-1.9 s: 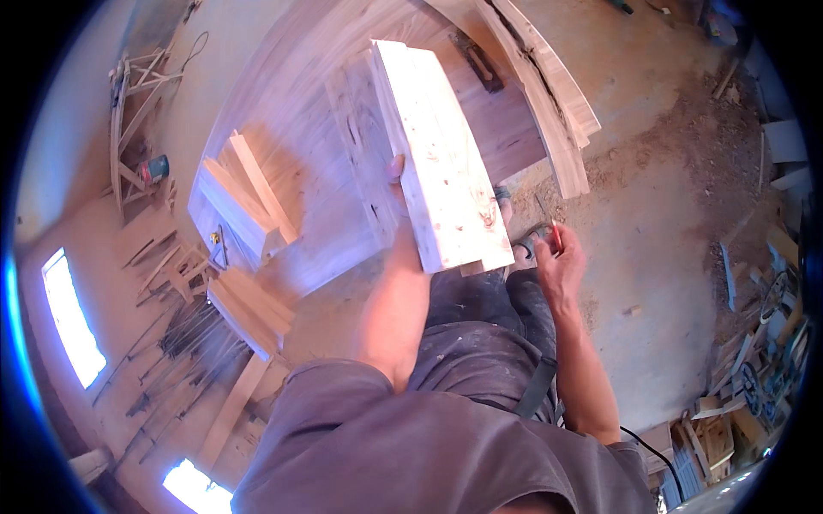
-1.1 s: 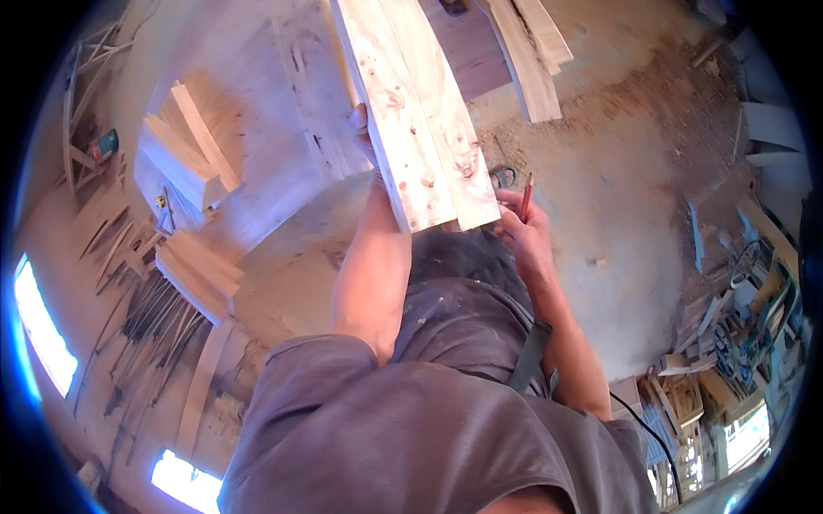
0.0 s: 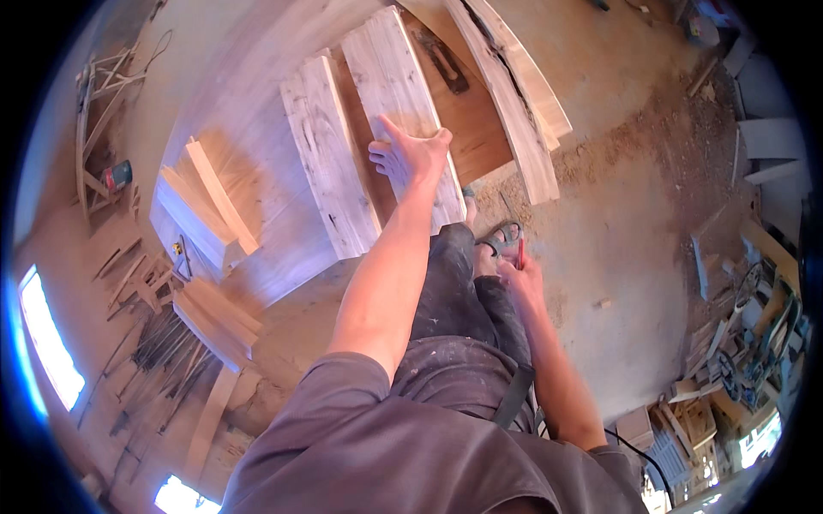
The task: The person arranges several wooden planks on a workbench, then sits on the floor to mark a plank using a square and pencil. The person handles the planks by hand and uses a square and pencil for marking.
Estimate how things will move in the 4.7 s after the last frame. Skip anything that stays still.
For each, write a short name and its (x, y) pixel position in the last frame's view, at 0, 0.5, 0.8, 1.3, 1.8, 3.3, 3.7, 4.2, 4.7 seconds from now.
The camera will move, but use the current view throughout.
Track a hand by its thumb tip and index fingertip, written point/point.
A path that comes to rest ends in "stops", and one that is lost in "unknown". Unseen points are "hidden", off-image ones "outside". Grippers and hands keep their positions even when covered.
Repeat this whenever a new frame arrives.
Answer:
pale knotty wooden plank: (414, 109) (408, 122) (417, 124) (401, 111) (396, 112) (424, 118) (424, 118) (423, 103) (433, 113)
thick pale plank with tenon: (383, 122) (368, 130) (374, 131) (370, 125) (368, 123) (386, 139) (384, 125) (386, 125) (404, 119)
red pencil: (521, 252) (449, 209) (453, 215) (439, 215) (436, 215) (510, 239) (476, 209) (488, 208) (504, 206)
left hand: (442, 137)/(374, 122) (413, 141)/(358, 127) (410, 143)/(359, 126) (412, 147)/(363, 129) (412, 146)/(363, 131) (398, 140)/(360, 125) (401, 145)/(364, 130) (406, 142)/(369, 127) (423, 176)/(390, 171)
right hand: (499, 263)/(500, 252) (429, 238)/(440, 208) (426, 242)/(435, 206) (414, 243)/(443, 198) (416, 236)/(443, 208) (489, 249)/(513, 228) (468, 220)/(493, 190) (476, 218)/(491, 196) (488, 234)/(481, 209)

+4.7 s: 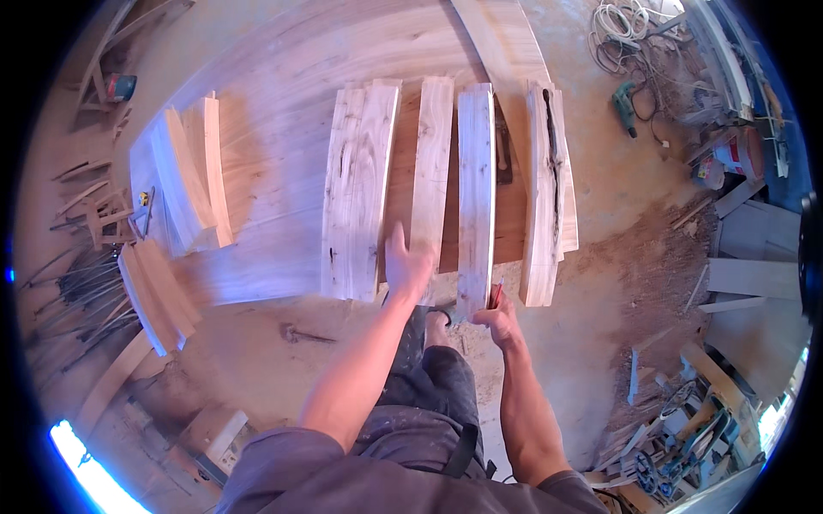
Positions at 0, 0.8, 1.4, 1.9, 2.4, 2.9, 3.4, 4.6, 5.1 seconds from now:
thick pale plank with tenon: (431, 180) (431, 191) (433, 190) (434, 192) (428, 179) (428, 179) (430, 178) (406, 193) (337, 176)
red pencil: (495, 296) (510, 324) (494, 347) (494, 345) (528, 335) (531, 283) (535, 283) (484, 331) (487, 328)
left hand: (431, 244)/(399, 225) (436, 302)/(397, 276) (440, 302)/(407, 278) (442, 300)/(406, 277) (439, 267)/(405, 236) (442, 252)/(405, 221) (438, 254)/(415, 222) (403, 258)/(355, 219) (341, 242)/(290, 212)
right hand: (474, 317)/(472, 291) (487, 330)/(495, 316) (473, 360)/(477, 347) (473, 359)/(478, 346) (508, 330)/(522, 323) (523, 294)/(548, 286) (525, 291)/(548, 285) (478, 336)/(482, 321) (476, 334)/(481, 320)

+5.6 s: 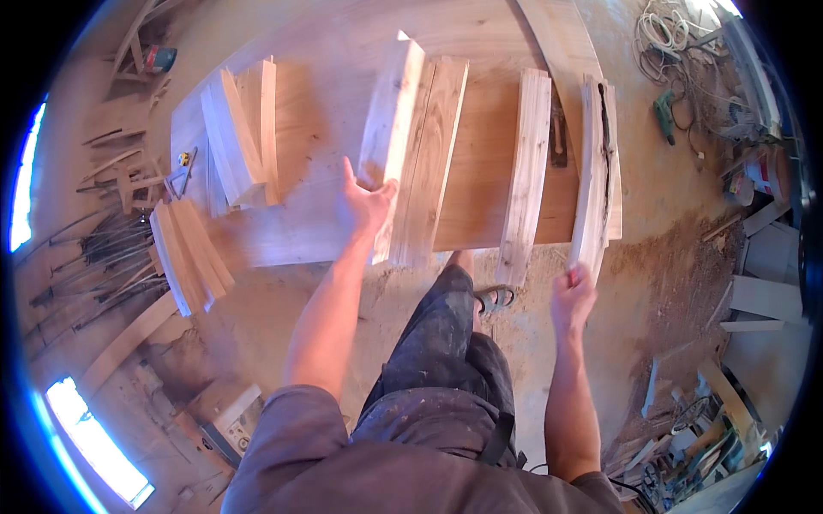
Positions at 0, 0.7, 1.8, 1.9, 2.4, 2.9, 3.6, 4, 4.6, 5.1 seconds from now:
thick pale plank with tenon: (388, 144) (348, 150) stops
wooden plank with short dark slits: (411, 164) (411, 164) (397, 161) (405, 165) (423, 159) (423, 162) (381, 169) (385, 168) (391, 160) (391, 160)
smooth grained wooden plank: (436, 163) (436, 163) (428, 158) (440, 163) (470, 165) (477, 163) (458, 170) (453, 167) (438, 162) (419, 154)
red pencil: (571, 279) (606, 259) (432, 265) (455, 264) (491, 281) (494, 279) (480, 275) (475, 269) hidden hidden
left hand: (395, 180)/(343, 159) (439, 182)/(395, 146) (435, 175)/(393, 147) (434, 175)/(382, 156) (438, 247)/(426, 239) (430, 253)/(389, 232) (367, 247)/(389, 242) (360, 247)/(386, 241) (429, 230)/(376, 196) (417, 213)/(377, 173)
right hand: (565, 275)/(569, 266) (590, 260)/(597, 249) (423, 273)/(461, 238) (437, 268)/(464, 240) (488, 262)/(474, 262) (491, 259)/(475, 261) (448, 278)/(465, 257) (442, 275)/(458, 252) (455, 297)/(456, 286) (571, 297)/(593, 295)

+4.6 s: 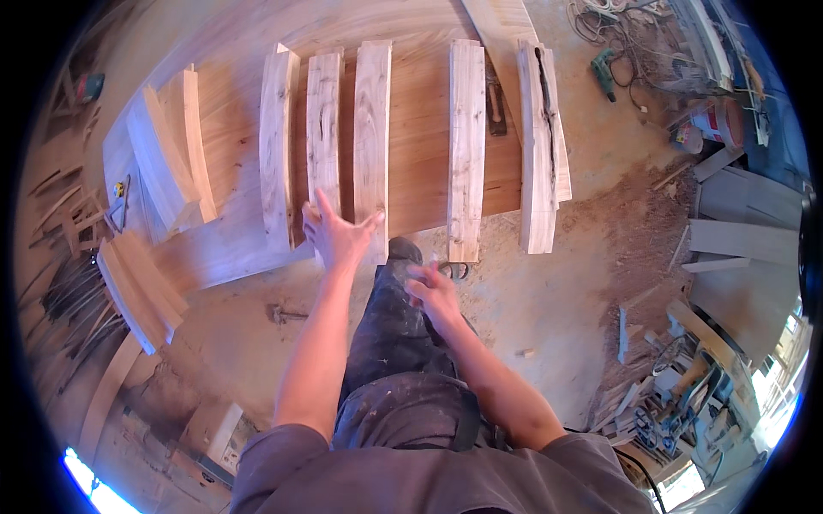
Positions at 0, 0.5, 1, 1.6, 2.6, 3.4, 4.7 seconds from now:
pale knotty wooden plank: (467, 148) (467, 148) (467, 148) (467, 148) (467, 148) (457, 141) (453, 178)
smooth grained wooden plank: (372, 148) (352, 142) (358, 145) stops
plank with long dark crack: (540, 145) (540, 145) (541, 168) (532, 209) (439, 215) (529, 175) (529, 158)
red pencil: hidden hidden hidden (503, 305) (449, 307) (542, 255) (470, 273)
left hand: (372, 218)/(312, 193) (357, 203)/(311, 169) (451, 216)/(417, 181) (523, 237)/(517, 220) (435, 224)/(435, 205) (472, 195)/(432, 149) (429, 200)/(382, 169)
right hand: (411, 282)/(410, 270) (528, 264)/(551, 258) (515, 268)/(526, 258) (485, 313)/(506, 308) (428, 333)/(460, 292) (520, 270)/(520, 239) (440, 284)/(439, 246)

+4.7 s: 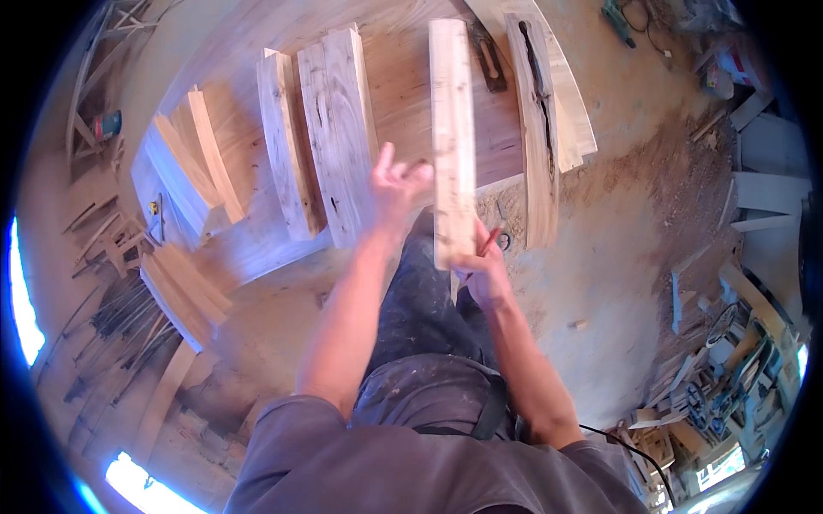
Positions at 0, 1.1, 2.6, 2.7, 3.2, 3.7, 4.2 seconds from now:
pale knotty wooden plank: (453, 141) (448, 103) (458, 93) stops
thick pale plank with tenon: (288, 145) (288, 145) (288, 145) (288, 145) (290, 131) (279, 141) (300, 128)
red pencil: (490, 242) (488, 207) (462, 100) (459, 98) (459, 97) (461, 99) (454, 102)
left hand: (432, 168)/(385, 145) (366, 145)/(335, 128) (379, 144)/(345, 126) (379, 144)/(346, 127) (307, 154)/(270, 142) (270, 162)/(268, 145) (272, 153)/(297, 132)
right hand: (456, 256)/(456, 215) (458, 211)/(475, 188) (447, 114)/(484, 93) stops

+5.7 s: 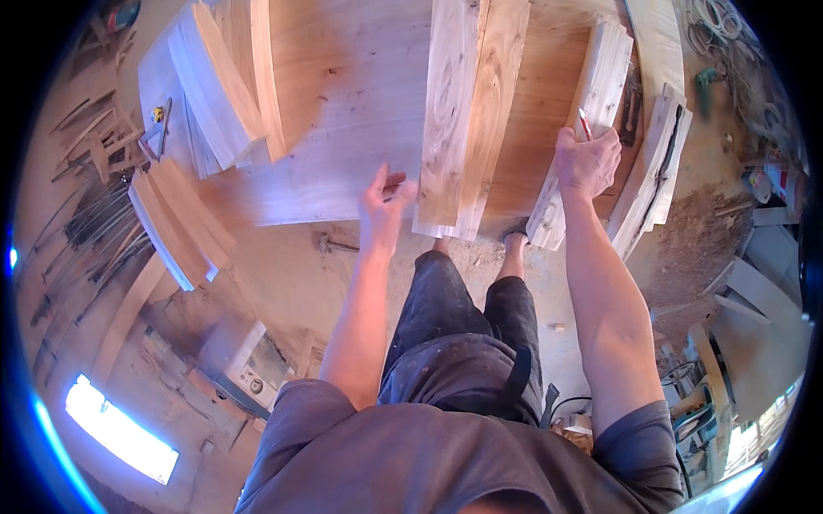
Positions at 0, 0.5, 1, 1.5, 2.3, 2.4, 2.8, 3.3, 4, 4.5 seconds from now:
thick pale plank with tenon: (449, 105) (453, 107) (455, 78) (457, 76) (496, 85) (495, 93) (493, 109) (492, 113) (547, 117) (544, 114)
left hand: (415, 180)/(386, 164) (462, 217)/(431, 173) (464, 219)/(425, 174) (464, 217)/(421, 175) (496, 218)/(445, 188) (496, 221)/(444, 192) (479, 226)/(430, 197) (521, 77)/(465, 28) (557, 89)/(557, 91) (561, 94)/(557, 86)

